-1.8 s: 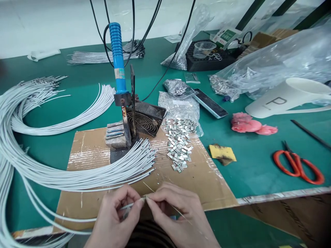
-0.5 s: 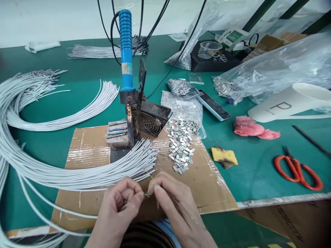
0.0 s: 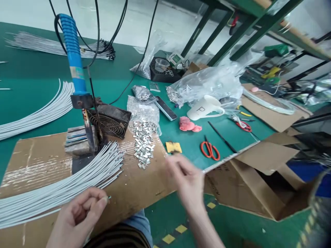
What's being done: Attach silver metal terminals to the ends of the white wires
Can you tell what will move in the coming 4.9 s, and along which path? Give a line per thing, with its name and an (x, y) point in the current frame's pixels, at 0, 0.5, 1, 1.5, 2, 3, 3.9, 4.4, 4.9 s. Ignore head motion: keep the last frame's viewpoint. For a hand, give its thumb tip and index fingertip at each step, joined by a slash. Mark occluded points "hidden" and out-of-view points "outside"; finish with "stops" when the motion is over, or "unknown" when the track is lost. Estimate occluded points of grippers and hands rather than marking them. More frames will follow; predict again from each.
red-handled scissors: (209, 148) (208, 152) (152, 241) outside outside outside (140, 227) outside outside
single white wire: (101, 201) outside outside outside outside outside outside outside outside
left hand: (111, 195)/(106, 204) (98, 226)/(101, 230) outside outside outside outside outside (86, 244)/(98, 246) outside/(96, 247)
right hand: (169, 158)/(166, 167) (207, 150)/(211, 156) (137, 230)/(155, 238) (121, 235)/outside (121, 239)/outside (126, 245)/outside (130, 205)/(145, 219) (120, 236)/(126, 247) (120, 237)/outside

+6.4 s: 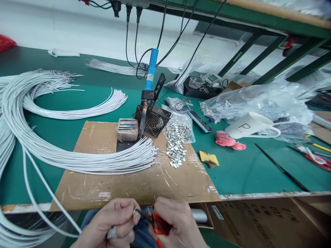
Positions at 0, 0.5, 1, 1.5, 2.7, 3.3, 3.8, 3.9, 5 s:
red-handled scissors: (157, 224) (206, 201) (162, 221) (160, 223) (200, 210) (159, 225) (159, 225) (160, 225) (207, 208)
single white wire: (54, 197) (49, 202) (45, 213) (45, 213) (50, 206) (50, 209) (51, 208) (51, 208) (53, 205)
left hand: (139, 204)/(134, 219) (133, 204)/(131, 222) (136, 199)/(136, 213) (141, 202)/(138, 216) (136, 202)/(135, 218) (140, 203)/(139, 219) (140, 203)/(139, 219) (141, 203)/(140, 220) (135, 200)/(136, 214)
right hand: (157, 219)/(168, 229) (184, 177)/(194, 204) (159, 213)/(173, 224) (160, 218)/(168, 230) (174, 188)/(185, 216) (159, 222)/(170, 232) (157, 220)/(167, 233) (157, 219)/(167, 233) (176, 196)/(182, 224)

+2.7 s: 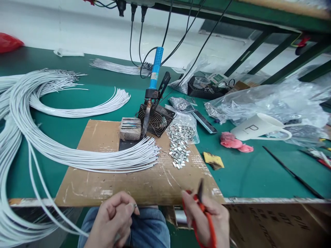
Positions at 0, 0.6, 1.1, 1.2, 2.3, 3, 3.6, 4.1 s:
red-handled scissors: (203, 212) (161, 225) (160, 225) (161, 225) (210, 210) (162, 227) stops
left hand: (137, 201)/(136, 217) (142, 202)/(140, 218) (142, 202)/(140, 218) (142, 202)/(141, 219) (136, 199)/(137, 213) (142, 201)/(138, 217) (145, 201)/(141, 217) (146, 204)/(142, 218)
right hand: (175, 189)/(187, 217) (160, 223)/(171, 233) (158, 220)/(168, 234) (159, 220)/(169, 234) (177, 196)/(184, 225) (161, 226)/(169, 231) (162, 222)/(173, 231) (161, 224)/(172, 235)

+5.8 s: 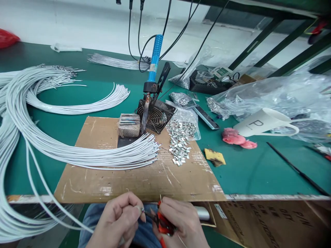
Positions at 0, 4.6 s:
red-handled scissors: (161, 223) (252, 164)
single white wire: (54, 198) (67, 209)
left hand: (144, 201)/(141, 219) (150, 193)/(148, 201)
right hand: (161, 215)/(171, 232) (169, 212)/(139, 246)

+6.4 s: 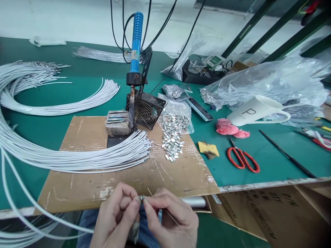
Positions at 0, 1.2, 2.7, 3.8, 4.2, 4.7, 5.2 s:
single white wire: (41, 209) (41, 212) (44, 215) (111, 153) (113, 156) (114, 155) (114, 154)
thin solder wire: (170, 215) (172, 210) (145, 188) (154, 159) (158, 148) (157, 152) (156, 150)
silver metal terminal: hidden hidden hidden (169, 155) (134, 145) (132, 149) (132, 148)
left hand: (144, 194)/(137, 208) (144, 193)/(133, 206) (152, 202)/(137, 212) (128, 143)/(122, 152) (129, 147)/(125, 156) stops
right hand: (144, 198)/(141, 208) (148, 201)/(142, 206) (143, 199)/(146, 216) (170, 154)/(170, 152) (137, 141)/(134, 145) (134, 146)/(129, 146) (133, 145)/(130, 147)

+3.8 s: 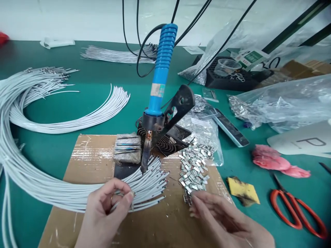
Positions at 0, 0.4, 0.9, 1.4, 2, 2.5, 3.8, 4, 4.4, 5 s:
single white wire: (117, 204) (120, 209) (120, 209) (120, 206) (121, 199) (122, 194) (123, 185) stops
thin solder wire: (175, 229) (181, 217) (178, 219) (177, 216) (165, 192) (171, 178) (171, 206) (172, 204) stops
silver metal terminal: (190, 200) (146, 200) (143, 202) (143, 200) (145, 192) (144, 186) (144, 176) stops
left hand: (139, 191)/(130, 199) (140, 197)/(135, 206) (143, 200)/(135, 208) (141, 199)/(135, 208) (141, 192)/(134, 197) (141, 187)/(137, 192) (142, 178)/(138, 183) (141, 175)/(137, 180) (137, 172)/(137, 180) (136, 171)/(136, 179)
right hand: (191, 201)/(191, 195) (151, 197)/(147, 198) (146, 199)/(140, 199) (145, 198)/(141, 200) (169, 188)/(156, 178) (161, 194)/(164, 215) (154, 184)/(156, 198) (155, 183)/(157, 196) stops

